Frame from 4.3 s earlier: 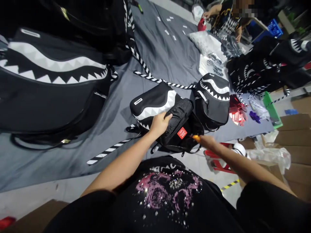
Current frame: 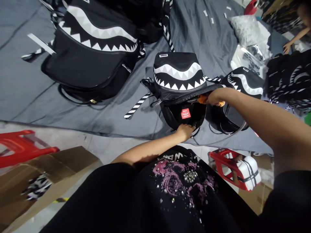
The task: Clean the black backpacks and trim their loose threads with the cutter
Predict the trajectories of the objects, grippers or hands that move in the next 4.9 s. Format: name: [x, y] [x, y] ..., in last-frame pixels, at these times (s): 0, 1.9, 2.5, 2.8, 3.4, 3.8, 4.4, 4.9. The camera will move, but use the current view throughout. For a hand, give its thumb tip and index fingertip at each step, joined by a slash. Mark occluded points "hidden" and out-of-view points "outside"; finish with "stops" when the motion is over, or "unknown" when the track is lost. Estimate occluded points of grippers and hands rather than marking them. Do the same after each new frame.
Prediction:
orange trigger tool with metal tip: hidden hidden [180, 121] [189, 122] [177, 98] [158, 69] [163, 74] [191, 90]
black shark-mouth backpack: [181, 91] [248, 81] stops
black shark-mouth backpack: [95, 52] [95, 52] [100, 40] [145, 82] [148, 85] [140, 88] [136, 82] [143, 87]
left hand: [191, 132]/[195, 129] [157, 85]/[144, 72] [105, 55]/[103, 55] [110, 73]/[114, 78] [142, 98]/[133, 87] [114, 89]/[126, 96] [130, 91]/[127, 86] [163, 114]/[166, 106]

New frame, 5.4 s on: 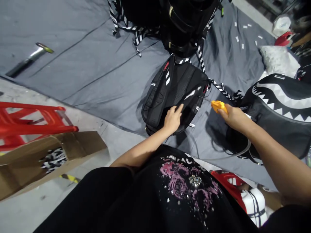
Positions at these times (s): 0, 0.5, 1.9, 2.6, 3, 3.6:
orange trigger tool with metal tip: [218, 106] [204, 137] [190, 138] [180, 152] [178, 151] [185, 157]
black shark-mouth backpack: [175, 96] [177, 98] [180, 95] [182, 94] [182, 94] [195, 97]
left hand: [181, 115]/[182, 107] [144, 103]/[150, 106] [156, 98]/[167, 108] [166, 106]/[169, 109] [175, 130]/[188, 123] [178, 144]/[180, 142]
right hand: [217, 113]/[220, 113] [204, 141]/[207, 140] [188, 141]/[190, 142] [177, 154]/[178, 156] [177, 155]/[179, 155] [183, 160]/[183, 158]

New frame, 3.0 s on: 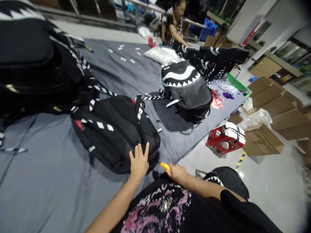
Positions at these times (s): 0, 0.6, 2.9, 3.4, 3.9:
orange trigger tool with metal tip: [166, 168] [174, 164] hidden [156, 151] [158, 146]
black shark-mouth backpack: [117, 133] [128, 126] [116, 145] [119, 141] [126, 138]
left hand: [145, 160]/[148, 144] [155, 167]/[156, 163] [98, 137]/[106, 145] [121, 138]/[124, 145] [115, 140]/[117, 146]
right hand: [167, 171]/[169, 169] [174, 168]/[174, 167] unknown

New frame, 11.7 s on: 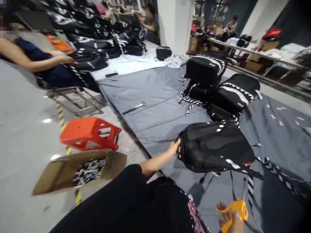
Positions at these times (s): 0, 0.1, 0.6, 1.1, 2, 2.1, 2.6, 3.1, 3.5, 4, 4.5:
orange trigger tool with metal tip: [237, 209] [233, 206] [235, 193] [232, 151] [251, 168] [245, 179] [252, 194] [241, 225] [205, 198] [216, 196] [217, 211]
black shark-mouth backpack: [215, 148] [210, 154] [207, 156] [205, 152] [205, 149] [205, 151] [208, 153] [211, 156] [217, 155] stops
left hand: [183, 132]/[182, 141] [176, 150]/[173, 151] [197, 158]/[197, 140] [187, 140]/[189, 144] [204, 170]/[206, 153] [204, 184]/[210, 166] [205, 160]/[207, 163] [185, 148]/[187, 149] [195, 148]/[201, 160] [198, 147]/[204, 160] [198, 147]/[205, 162]
right hand: [236, 208]/[229, 199] [234, 208]/[229, 204] [236, 199]/[228, 198] [229, 155]/[230, 160] [249, 170]/[253, 175] [246, 177]/[250, 182] [254, 197]/[257, 203] [242, 229]/[242, 232] [205, 204]/[208, 207] [213, 196]/[216, 200] [214, 211]/[214, 216]

